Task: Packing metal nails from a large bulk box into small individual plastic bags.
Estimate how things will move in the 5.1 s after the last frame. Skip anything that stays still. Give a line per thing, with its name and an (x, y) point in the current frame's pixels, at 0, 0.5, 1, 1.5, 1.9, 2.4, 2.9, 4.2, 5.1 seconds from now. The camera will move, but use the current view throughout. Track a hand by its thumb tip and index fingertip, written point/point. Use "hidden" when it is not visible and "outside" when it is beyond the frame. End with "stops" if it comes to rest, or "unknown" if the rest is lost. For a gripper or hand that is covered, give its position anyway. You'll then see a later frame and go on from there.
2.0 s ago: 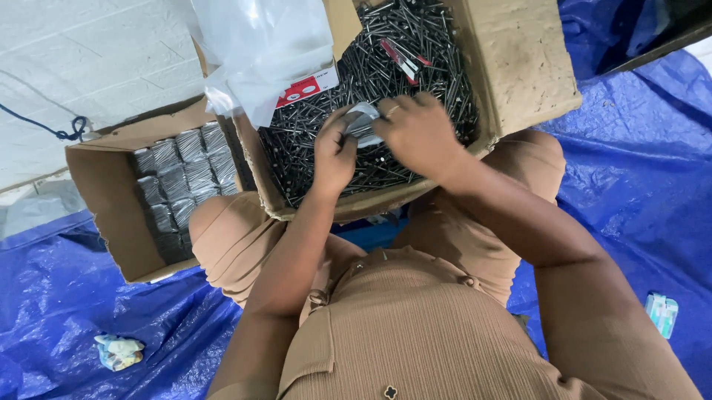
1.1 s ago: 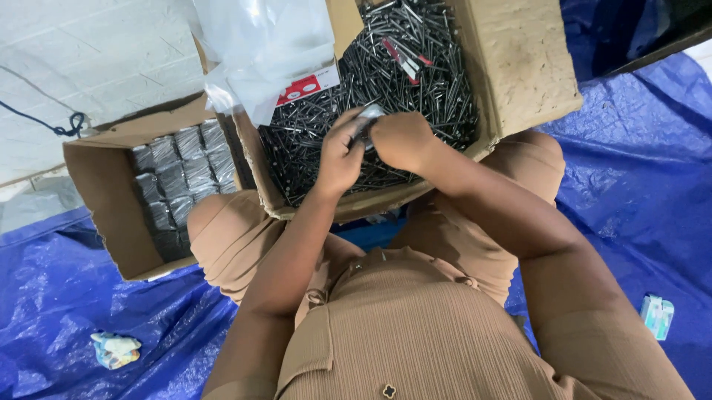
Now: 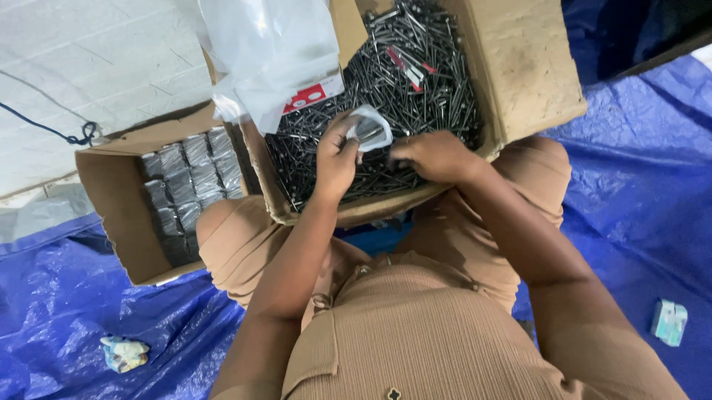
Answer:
left hand: (354, 142)/(362, 117) (353, 141)/(359, 116) (357, 143)/(371, 122) (357, 139)/(370, 120) (357, 140)/(371, 123) (354, 139)/(368, 116) (358, 143)/(369, 121) stops
right hand: (409, 161)/(390, 163) (395, 156)/(379, 159) (377, 134)/(377, 146) (377, 130)/(376, 144) (384, 136)/(383, 143) (394, 129)/(380, 128) (404, 142)/(406, 126) (376, 143)/(378, 135) (409, 147)/(409, 127)

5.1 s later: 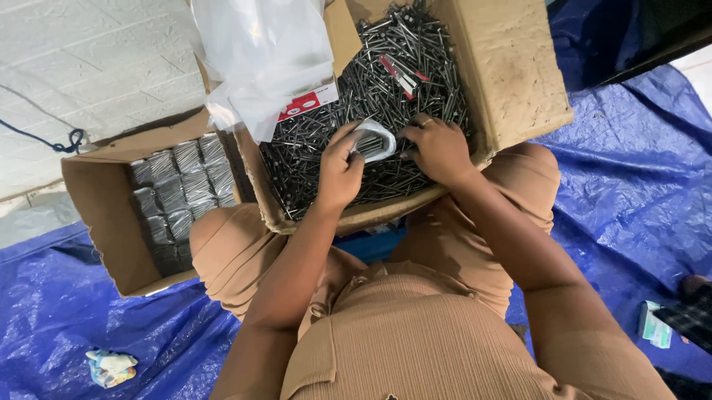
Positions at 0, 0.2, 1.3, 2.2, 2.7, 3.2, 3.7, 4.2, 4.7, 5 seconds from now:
right hand: (403, 154)/(403, 135) (409, 148)/(403, 130) (432, 127)/(426, 125) (382, 140)/(378, 136) (409, 159)/(408, 145) (415, 153)/(412, 146) (394, 145)/(389, 140) (379, 132)/(376, 135) (367, 148)/(352, 140) (377, 141)/(348, 113)

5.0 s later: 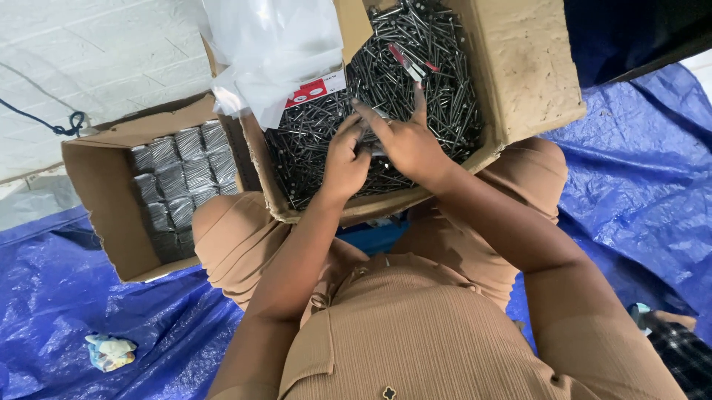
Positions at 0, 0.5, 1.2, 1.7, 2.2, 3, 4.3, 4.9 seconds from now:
right hand: (387, 131)/(359, 100) (414, 130)/(398, 118) (412, 146)/(413, 148) (406, 129)/(438, 95) (379, 143)/(383, 145) (409, 163)/(405, 143) (391, 137)/(382, 130) (406, 167)/(398, 157)

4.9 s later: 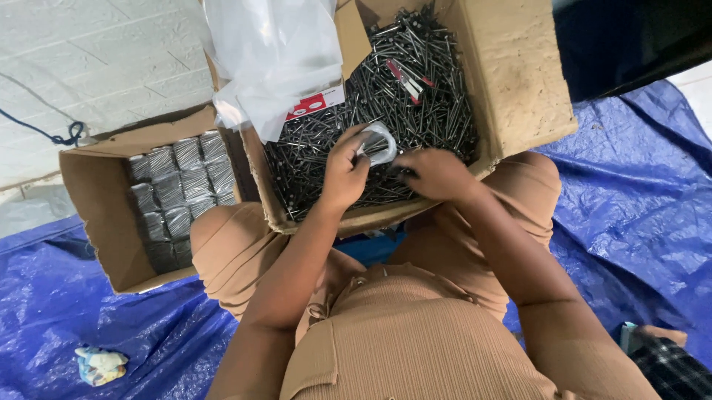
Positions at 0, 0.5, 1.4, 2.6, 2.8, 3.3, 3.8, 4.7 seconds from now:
right hand: (404, 180)/(396, 170) (385, 185)/(386, 180) (416, 148)/(414, 139) (409, 161)/(400, 157) (405, 173)/(402, 164) (416, 142)/(411, 142) (380, 150)/(381, 156) (393, 155)/(380, 150)

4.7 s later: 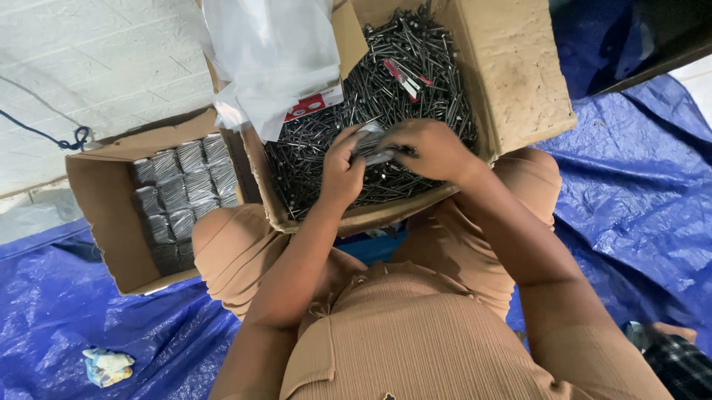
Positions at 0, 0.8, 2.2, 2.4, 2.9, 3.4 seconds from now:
small bunch of metal nails: hidden hidden (437, 132) (419, 133) hidden hidden
right hand: (391, 152)/(378, 148) (422, 161)/(418, 151) (416, 137)/(420, 121) (399, 135)/(403, 120) (384, 149)/(378, 144) (409, 132)/(400, 118)

